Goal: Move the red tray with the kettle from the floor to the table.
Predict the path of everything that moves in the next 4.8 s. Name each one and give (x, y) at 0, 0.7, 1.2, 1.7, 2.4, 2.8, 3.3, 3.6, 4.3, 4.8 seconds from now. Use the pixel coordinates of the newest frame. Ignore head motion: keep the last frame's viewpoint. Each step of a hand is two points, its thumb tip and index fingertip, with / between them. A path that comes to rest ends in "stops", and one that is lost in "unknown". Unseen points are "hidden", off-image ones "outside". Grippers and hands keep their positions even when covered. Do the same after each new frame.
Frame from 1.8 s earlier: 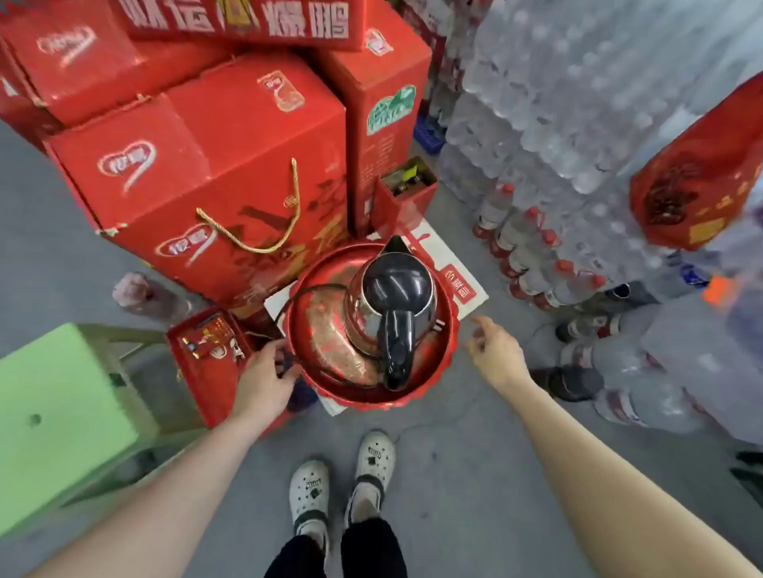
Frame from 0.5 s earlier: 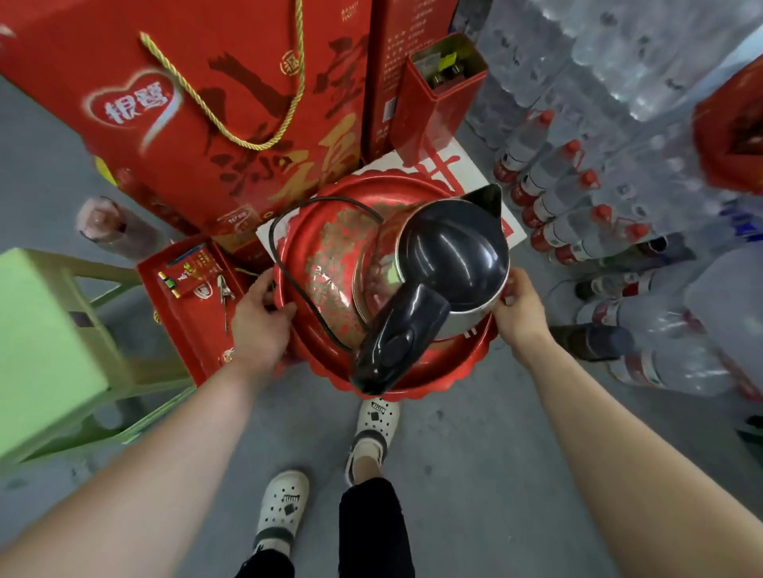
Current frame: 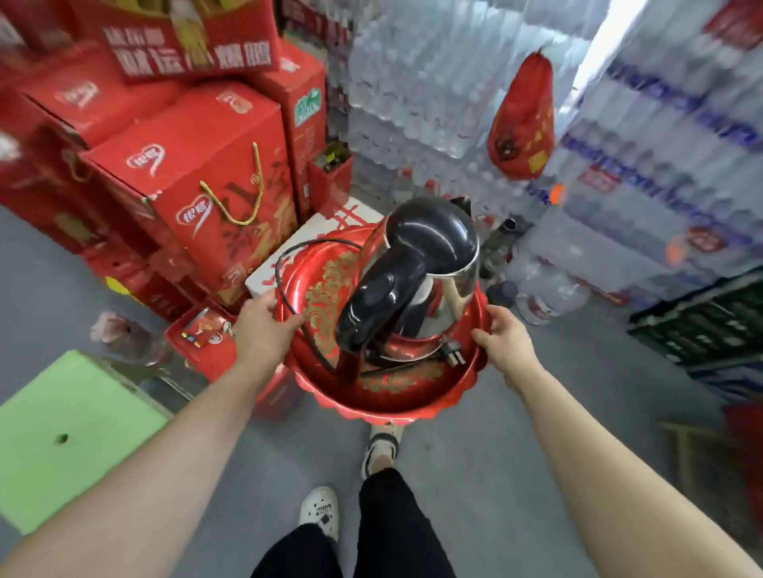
red round tray: (381, 328) (759, 523) outside outside outside outside outside outside outside outside
steel kettle with black handle: (415, 277) outside outside outside outside outside outside outside outside outside
black kettle base with cord: (399, 352) outside outside outside outside outside outside outside outside outside
left hand: (305, 319)/(293, 309) (671, 439)/(644, 367) outside outside outside outside outside outside outside outside
right hand: (475, 337)/(480, 311) outside outside outside outside outside outside outside outside outside

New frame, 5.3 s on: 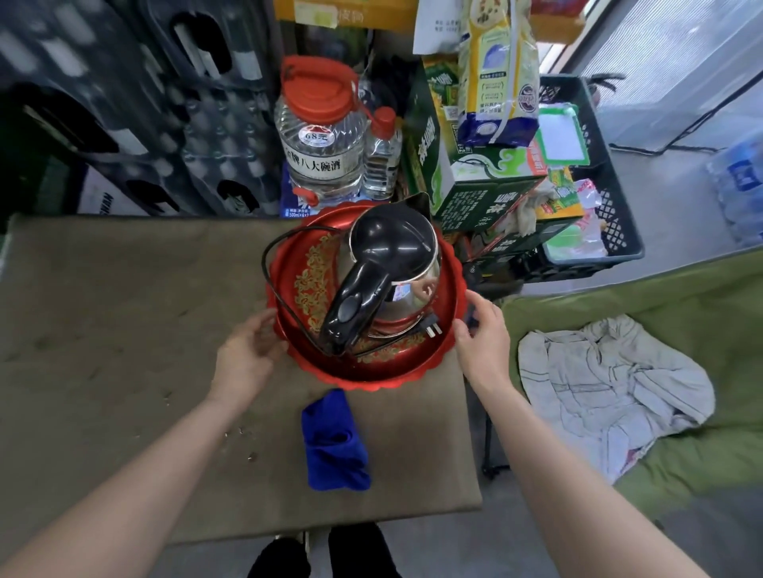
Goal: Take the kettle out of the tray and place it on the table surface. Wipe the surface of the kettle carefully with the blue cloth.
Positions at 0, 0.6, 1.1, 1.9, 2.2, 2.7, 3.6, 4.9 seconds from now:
steel kettle with black handle: (387, 262) (386, 266) (355, 247) (152, 302) (166, 299) (152, 316) stops
blue cloth: (334, 441) (334, 441) (334, 441) (334, 441) (334, 441) (330, 437) outside hidden
left hand: (284, 349)/(280, 311) (338, 331)/(319, 284) (238, 297)/(222, 242) (23, 338)/outside (41, 330)/(13, 296) (82, 428)/(77, 378) outside unknown
right hand: (457, 321)/(463, 292) (432, 207)/(420, 206) (419, 208)/(423, 183) (174, 293)/(208, 262) (189, 298)/(222, 268) (326, 449)/(346, 428) outside unknown

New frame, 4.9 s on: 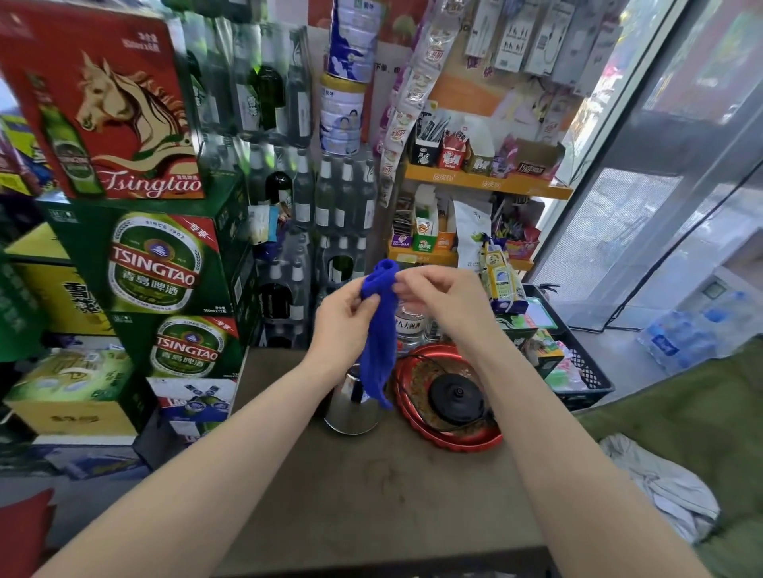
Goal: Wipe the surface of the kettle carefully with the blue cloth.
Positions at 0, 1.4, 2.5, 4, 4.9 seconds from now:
steel kettle with black handle: (351, 403) (351, 403) (355, 385) (352, 375) (354, 385)
blue cloth: (379, 328) (395, 382) (394, 423) (363, 415) (357, 435)
left hand: (376, 297)/(386, 279) (380, 354)/(367, 318) (318, 402)/(304, 363) (340, 386)/(334, 353) (357, 387)/(342, 344)
right hand: (406, 276)/(397, 272) (400, 354)/(406, 347) (396, 413)/(402, 389) (370, 403)/(385, 393) (368, 424)/(382, 418)

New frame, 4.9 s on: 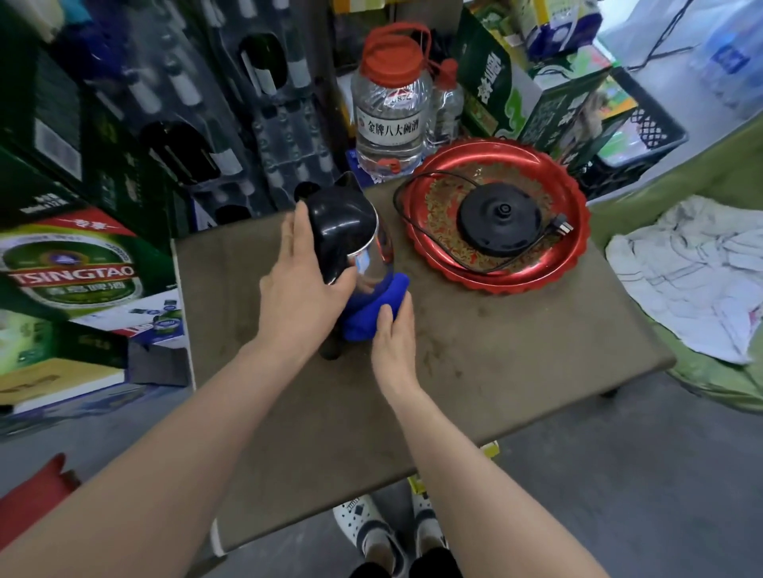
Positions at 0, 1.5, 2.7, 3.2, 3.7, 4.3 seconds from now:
steel kettle with black handle: (348, 250) (351, 256) (324, 257) (317, 262) (316, 265) (335, 257)
blue cloth: (374, 305) (389, 280) (367, 257) (359, 249) (394, 310) (374, 275)
left hand: (353, 265)/(298, 197) (364, 277)/(314, 207) (337, 263)/(282, 206) (332, 284)/(283, 217) (356, 266)/(261, 238) (347, 275)/(298, 201)
right hand: (388, 305)/(406, 286) (401, 259)/(397, 243) (369, 235)/(359, 208) (354, 226)/(344, 209) (390, 281)/(391, 273) (381, 248)/(373, 233)

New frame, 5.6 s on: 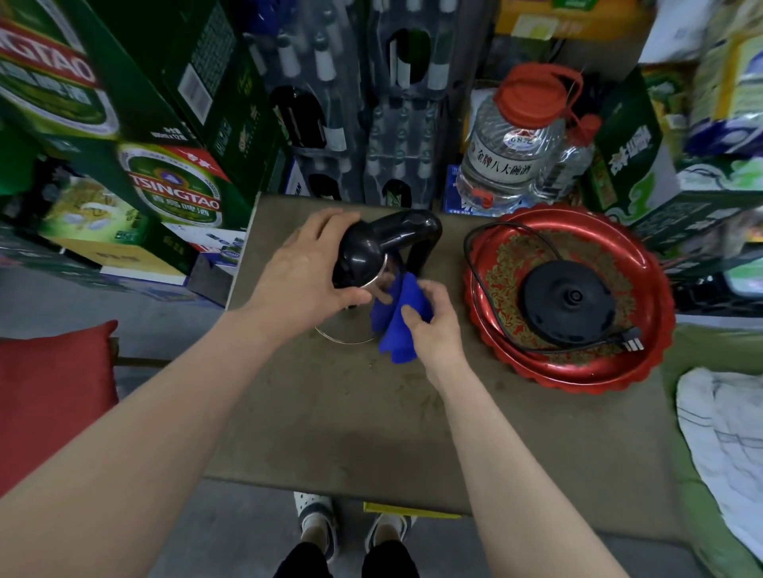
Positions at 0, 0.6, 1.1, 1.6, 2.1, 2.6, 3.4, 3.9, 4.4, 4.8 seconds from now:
steel kettle with black handle: (358, 274) (358, 269) (358, 276) (351, 280) (332, 254) (339, 249) outside outside hidden hidden
blue cloth: (401, 316) (414, 276) (390, 314) (435, 242) (403, 320) (375, 265) hidden hidden hidden hidden
left hand: (368, 299)/(356, 215) (375, 283)/(359, 203) (377, 292)/(358, 213) (339, 304)/(372, 225) (341, 301)/(327, 302) (323, 222)/(318, 257) unknown
right hand: (404, 307)/(411, 279) (411, 286)/(424, 264) (392, 320)/(410, 300) (445, 255)/(445, 229) (404, 308)/(430, 292) (369, 281)/(382, 232) unknown

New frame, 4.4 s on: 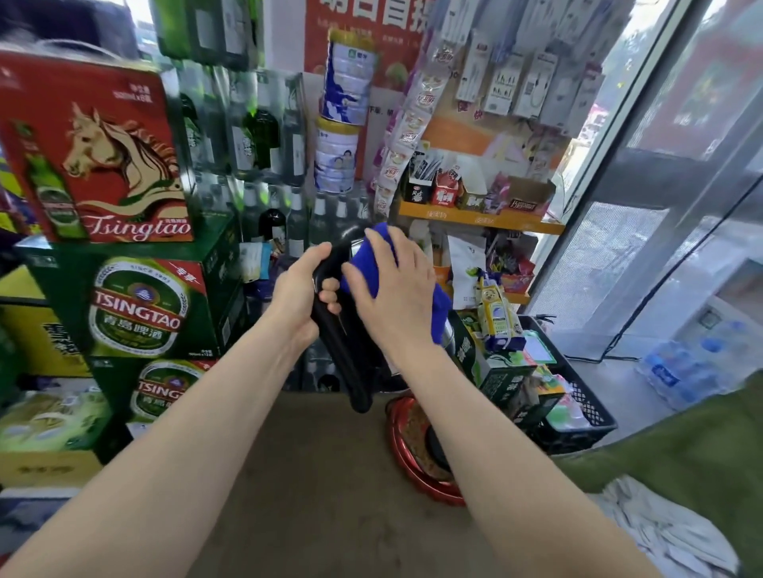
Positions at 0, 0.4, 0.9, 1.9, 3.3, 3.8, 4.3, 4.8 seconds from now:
steel kettle with black handle: (376, 304) (384, 310) (373, 308) (389, 329) (360, 407) (362, 421) (361, 422) (362, 427)
blue cloth: (393, 277) (403, 281) (417, 312) (418, 311) (382, 423) (399, 446) (319, 474) (286, 454)
left hand: (331, 246)/(340, 257) (327, 249)/(336, 266) (315, 257)/(324, 270) (341, 272)/(344, 287) (360, 407)/(348, 420) (377, 448)/(362, 451) (319, 454)/(315, 448) (282, 435)/(276, 430)
right hand: (355, 262)/(372, 234) (353, 277)/(365, 254) (372, 306)/(376, 278) (411, 304)/(423, 281) (381, 425)/(388, 406) (407, 441)/(408, 412) (374, 441)/(389, 437) (374, 424)/(384, 408)

